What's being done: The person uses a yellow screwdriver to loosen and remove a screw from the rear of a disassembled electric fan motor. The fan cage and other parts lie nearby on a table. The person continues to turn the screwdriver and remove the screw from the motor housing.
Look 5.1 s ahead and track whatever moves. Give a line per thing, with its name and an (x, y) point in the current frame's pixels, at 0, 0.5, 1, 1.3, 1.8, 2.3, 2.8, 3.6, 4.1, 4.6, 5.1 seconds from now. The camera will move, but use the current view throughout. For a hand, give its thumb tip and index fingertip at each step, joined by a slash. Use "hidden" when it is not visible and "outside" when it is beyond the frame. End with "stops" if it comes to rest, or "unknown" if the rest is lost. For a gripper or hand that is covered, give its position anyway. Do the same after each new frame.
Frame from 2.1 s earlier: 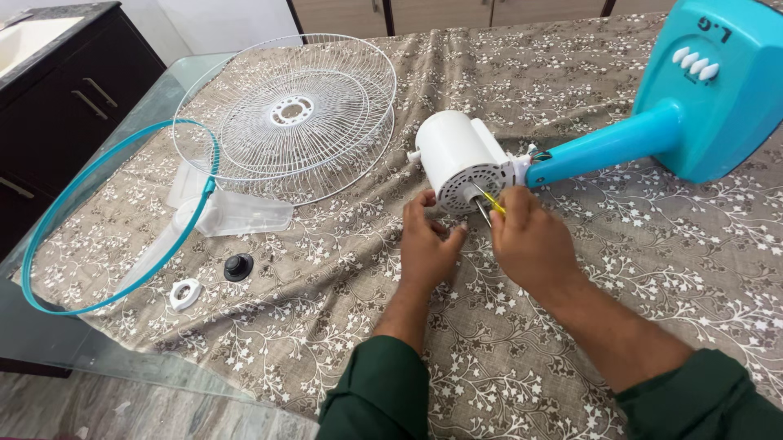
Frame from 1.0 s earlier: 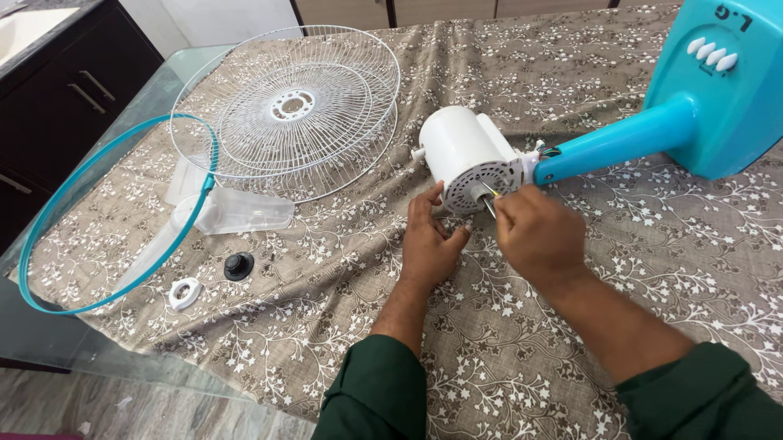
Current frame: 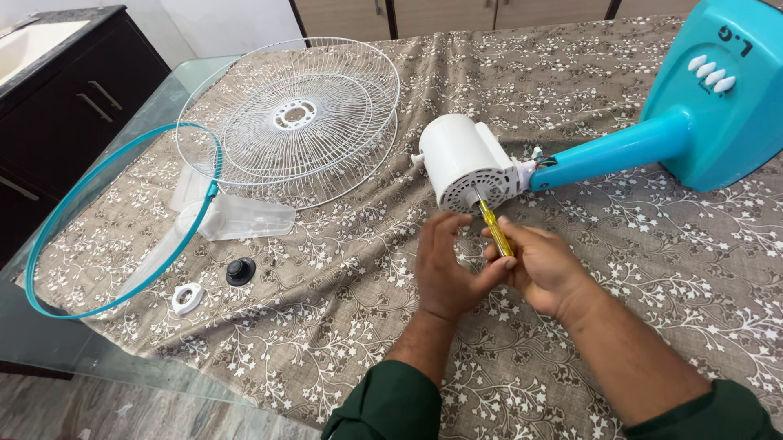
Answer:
yellow screwdriver: (493, 226) (500, 220) (507, 214) (493, 210) (503, 212) (499, 205) (496, 225) stops
left hand: (506, 259)/(463, 220) (449, 218)/(439, 204) (459, 226)/(441, 211) (468, 238)/(432, 205) (473, 243)/(436, 204) (479, 244)/(435, 202) (516, 271)/(433, 202) stops
right hand: (510, 217)/(490, 234) (500, 219)/(500, 223) (503, 221)/(507, 209) (495, 209)/(512, 222) (495, 216)/(513, 211) (498, 205)/(513, 198) (487, 216)/(514, 206) (515, 236)/(492, 247) (496, 239)/(491, 247) (503, 239)/(489, 248) (500, 237)/(498, 248)

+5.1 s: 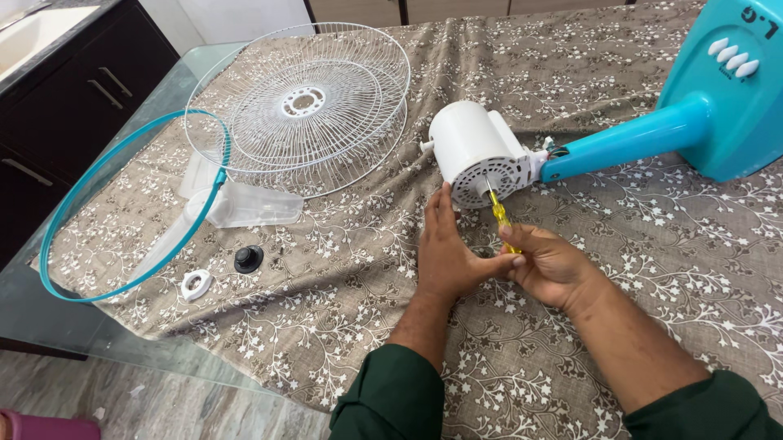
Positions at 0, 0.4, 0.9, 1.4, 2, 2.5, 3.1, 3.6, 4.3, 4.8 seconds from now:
yellow screwdriver: (499, 214) (501, 219) (503, 215) (501, 218) (500, 217) (500, 216) (497, 218) (584, 187) stops
left hand: (522, 261)/(440, 184) (520, 257)/(443, 184) (526, 254)/(507, 236) (529, 255)/(504, 226) (526, 254)/(504, 227) (528, 256)/(505, 226) (523, 255)/(503, 226) (409, 227)/(394, 232) (477, 195)/(464, 193) (477, 178)/(469, 181)
right hand: (508, 223)/(506, 235) (519, 225)/(500, 232) (521, 220)/(499, 230) (524, 222)/(505, 237) (520, 228)/(501, 232) (522, 231)/(503, 236) (515, 232)/(495, 230) (561, 213)/(565, 212) (569, 198)/(583, 193) (567, 196)/(584, 196)

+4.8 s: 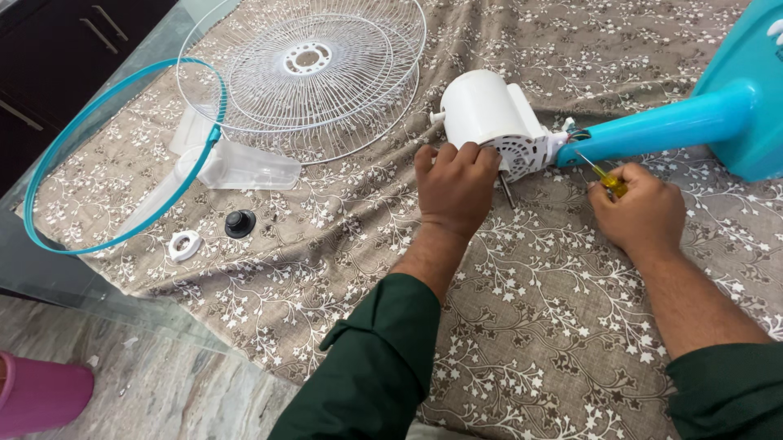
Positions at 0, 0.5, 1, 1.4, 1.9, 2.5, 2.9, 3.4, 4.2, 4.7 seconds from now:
yellow screwdriver: (607, 180) (607, 179) (609, 178) (610, 180) (585, 198) (590, 211) (593, 214) (595, 213) (598, 214) (603, 211)
small dark screw: hidden hidden hidden hidden hidden hidden hidden (389, 205) (338, 214) (305, 220)
left hand: (497, 157)/(488, 160) (490, 156)/(489, 156) (489, 153)/(489, 153) (402, 157)/(400, 160) (341, 227)/(313, 206) (333, 277)/(274, 248) (330, 272)/(275, 243) (392, 207)/(387, 201) (319, 209)/(297, 197) (511, 180)/(493, 190)
right hand: (592, 185)/(610, 186) (592, 182)/(609, 182) (594, 183)/(611, 185) (596, 186)/(613, 185) (582, 199)/(598, 198) (587, 220)/(600, 202) (588, 223)/(603, 205) (588, 223)/(603, 210) (586, 220)/(602, 210) (591, 217)/(609, 204)

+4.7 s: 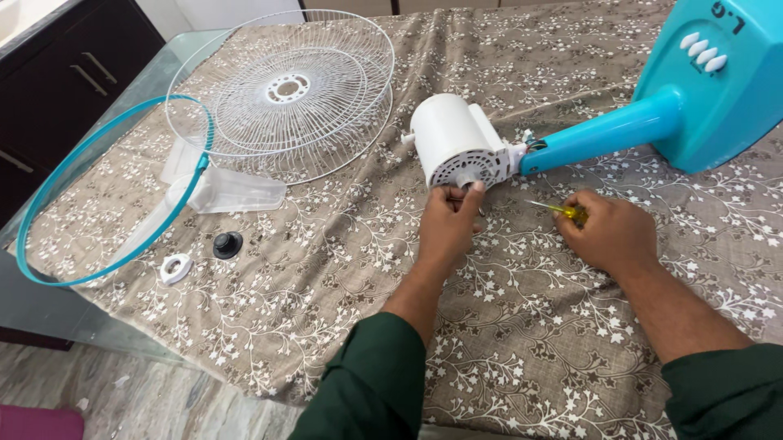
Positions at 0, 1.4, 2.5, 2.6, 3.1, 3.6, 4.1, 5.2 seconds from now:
yellow screwdriver: (566, 211) (497, 206) (506, 219) stops
left hand: (479, 188)/(465, 199) (487, 211)/(462, 191) (524, 260)/(499, 196) (524, 260)/(499, 196) (523, 259)/(499, 197) (522, 256)/(499, 193) (523, 259)/(496, 201) (524, 259)/(494, 202)
right hand: (556, 217)/(571, 205) (496, 214)/(490, 221) (512, 220)/(504, 210) (512, 217)/(505, 210) (515, 218)/(501, 208) (507, 217)/(508, 208) (515, 222)/(506, 210) (518, 221)/(512, 211)

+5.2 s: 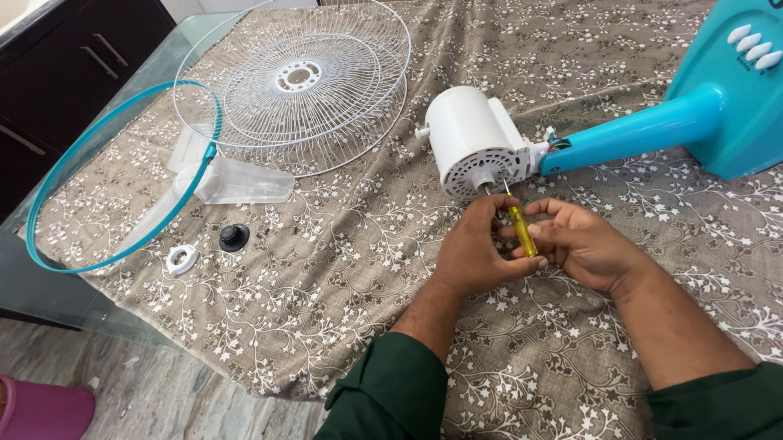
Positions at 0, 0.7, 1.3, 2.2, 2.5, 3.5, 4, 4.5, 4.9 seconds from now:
yellow screwdriver: (520, 224) (517, 219) (510, 226) (473, 241) (471, 239) (473, 235) (472, 235) (476, 230) (482, 234)
left hand: (542, 266)/(512, 203) (541, 265)/(511, 200) (542, 271)/(512, 201) (451, 251)/(453, 215) (454, 251)/(456, 215) (477, 274)/(469, 215) (472, 226)/(461, 236) (479, 220)/(473, 240) (483, 221)/(484, 241)
right hand: (537, 224)/(531, 212) (519, 227)/(527, 207) (521, 242)/(508, 224) (473, 251)/(461, 248) (476, 244)/(459, 241) (484, 239)/(469, 235) (482, 236)/(473, 235) (503, 199)/(494, 226) (494, 210)/(491, 236)

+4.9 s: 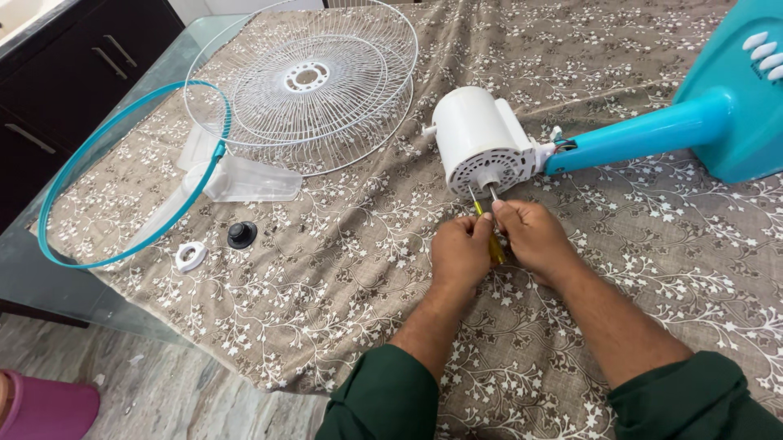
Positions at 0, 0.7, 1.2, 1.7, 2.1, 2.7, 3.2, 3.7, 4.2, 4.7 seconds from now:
left hand: (488, 214)/(489, 235) (485, 212)/(499, 213) (485, 213)/(495, 209) (484, 210)/(491, 208) (490, 213)/(494, 213) (495, 215)/(487, 214) (481, 213)/(490, 208) (487, 214)/(493, 207) (478, 215)/(481, 201) (480, 215)/(476, 199)
right hand: (498, 204)/(495, 230) (507, 201)/(499, 224) (508, 232)/(491, 230) (504, 235)/(503, 232) (499, 235)/(517, 233) (491, 242)/(525, 239) (499, 238)/(496, 229) (487, 242)/(513, 234) (502, 240)/(506, 231) (498, 239)/(498, 233)

